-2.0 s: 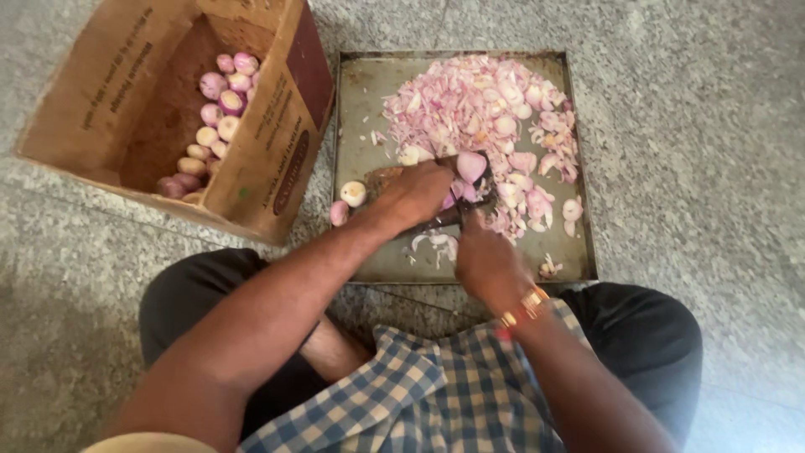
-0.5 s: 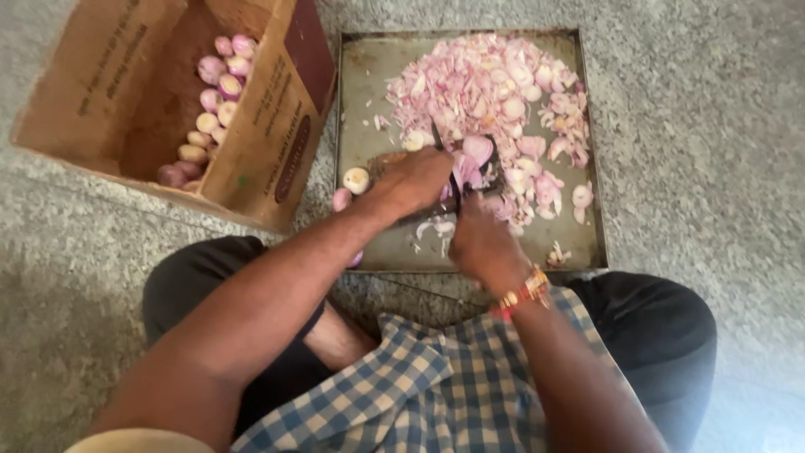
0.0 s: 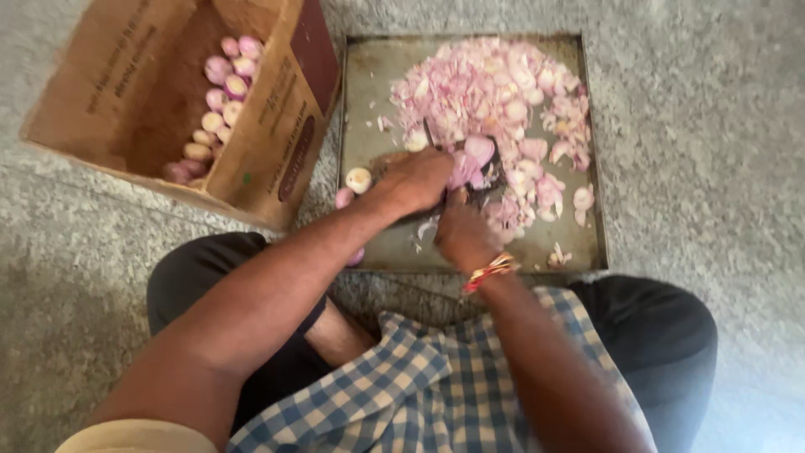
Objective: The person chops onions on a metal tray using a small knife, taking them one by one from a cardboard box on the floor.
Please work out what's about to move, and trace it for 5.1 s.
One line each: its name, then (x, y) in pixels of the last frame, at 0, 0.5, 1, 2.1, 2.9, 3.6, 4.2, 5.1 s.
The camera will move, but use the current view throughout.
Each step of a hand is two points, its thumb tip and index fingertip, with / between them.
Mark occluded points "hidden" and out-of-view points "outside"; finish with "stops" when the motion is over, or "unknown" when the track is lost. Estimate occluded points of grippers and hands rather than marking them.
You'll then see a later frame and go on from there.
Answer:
small dark knife: (441, 170) (436, 161) (441, 165) (440, 152) (434, 165) (434, 160) (446, 185) (479, 209)
large pink-purple peeled onion: (458, 169) (458, 168) (455, 160) (453, 147) (458, 156) (461, 154) (468, 173) (531, 166)
left hand: (438, 181)/(439, 178) (444, 177)/(445, 173) (460, 160)/(456, 170) (448, 149)/(451, 163) (448, 162)/(448, 167) (449, 149)/(461, 150) (403, 176)/(401, 145) (420, 238)/(422, 171)
right hand: (450, 231)/(465, 202) (443, 225)/(462, 196) (444, 227)/(467, 197) (450, 210)/(463, 187) (445, 220)/(462, 188) (448, 215)/(460, 191) (463, 239)/(474, 214) (477, 271)/(495, 253)

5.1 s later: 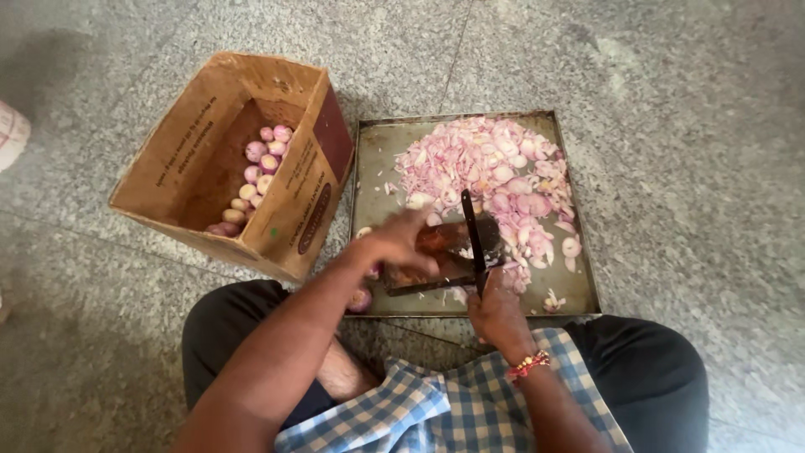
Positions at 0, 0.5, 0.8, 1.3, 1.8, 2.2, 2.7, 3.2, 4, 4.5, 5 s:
small dark knife: (474, 239) (480, 250) (455, 244) (452, 255) (441, 232) (440, 227) (440, 228) (439, 230) (441, 223) (445, 221) (436, 215)
white peeled onion: (365, 235) (365, 235) (429, 248) (427, 239) (431, 235) (435, 231) (438, 230) (447, 230) (447, 222) (448, 217) (453, 217)
left hand: (423, 265)/(424, 209) (387, 232)/(386, 213) (437, 258)/(434, 243) (430, 239)/(435, 239) (434, 240)/(434, 234) (436, 244)/(437, 232) (433, 246)/(433, 233) (434, 235)/(442, 233) (441, 222)/(443, 226) (441, 216)/(444, 217) (441, 221)/(444, 219)
right hand: (475, 294)/(491, 277) (477, 300)/(493, 277) (464, 298)/(483, 274) (464, 288)/(471, 263) (458, 279)/(468, 256) (454, 273)/(466, 250) (454, 273)/(465, 256) (453, 275)/(466, 256) (457, 275)/(468, 252) (459, 268)/(469, 248) (453, 267)/(465, 244)

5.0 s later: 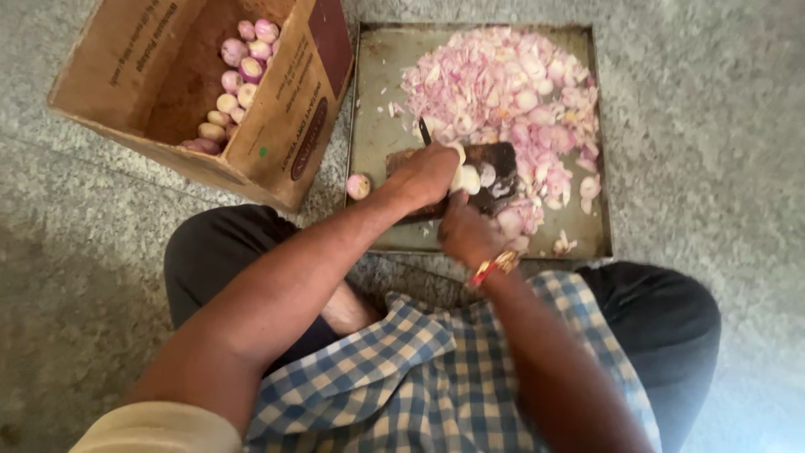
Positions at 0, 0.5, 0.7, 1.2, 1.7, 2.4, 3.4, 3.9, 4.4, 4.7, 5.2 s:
small dark knife: (438, 166) (447, 179) (447, 167) (438, 161) (417, 208) (515, 197) (452, 176) (448, 172) (436, 166) stops
small pale pink peeled onion: (358, 186) (358, 186) (358, 186) (358, 186) hidden hidden (445, 188) (445, 180) (447, 176) (449, 174) (453, 171)
left hand: (443, 175)/(447, 172) (439, 163)/(443, 163) (439, 166)/(443, 165) (437, 169)/(443, 168) (397, 173)/(396, 172) (367, 215)/(365, 209) (441, 175)/(441, 177) (436, 175)/(437, 178) (433, 177)/(434, 180) (436, 179)/(436, 178) (436, 172)/(439, 173)
right hand: (452, 226)/(467, 202) (456, 229)/(470, 206) (456, 226)/(471, 201) (449, 222)/(464, 203) (444, 246)/(451, 224) (509, 249)/(522, 230) (466, 239)/(473, 225) (464, 232)/(477, 202) (450, 227)/(466, 193) (448, 225)/(464, 200) (444, 219)/(463, 193)

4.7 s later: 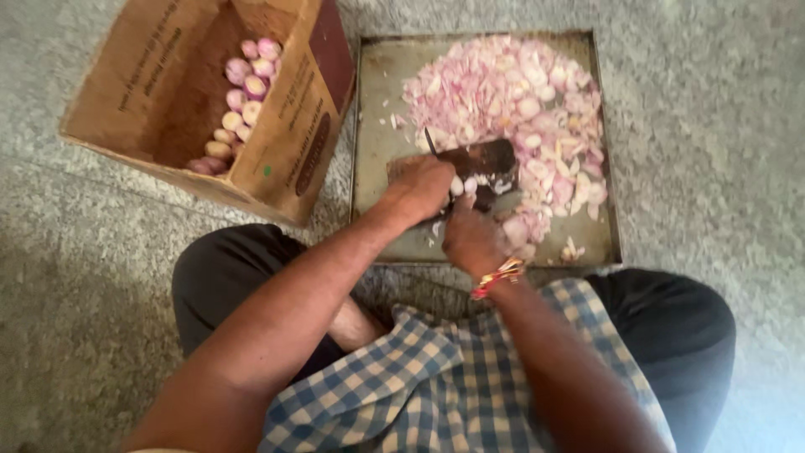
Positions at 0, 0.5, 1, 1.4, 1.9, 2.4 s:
small pale pink peeled onion: (454, 186) (459, 183) (459, 174) (457, 173) (459, 168) (455, 165)
left hand: (443, 188)/(443, 186) (443, 181)/(446, 181) (439, 176)/(442, 176) (438, 181)/(442, 169) (445, 170)/(449, 168) (445, 166)/(446, 168)
right hand: (456, 234)/(472, 207) (452, 228)/(470, 201) (452, 231)/(470, 204) (465, 229)/(474, 211) (461, 231)/(474, 205) (452, 218)/(466, 195)

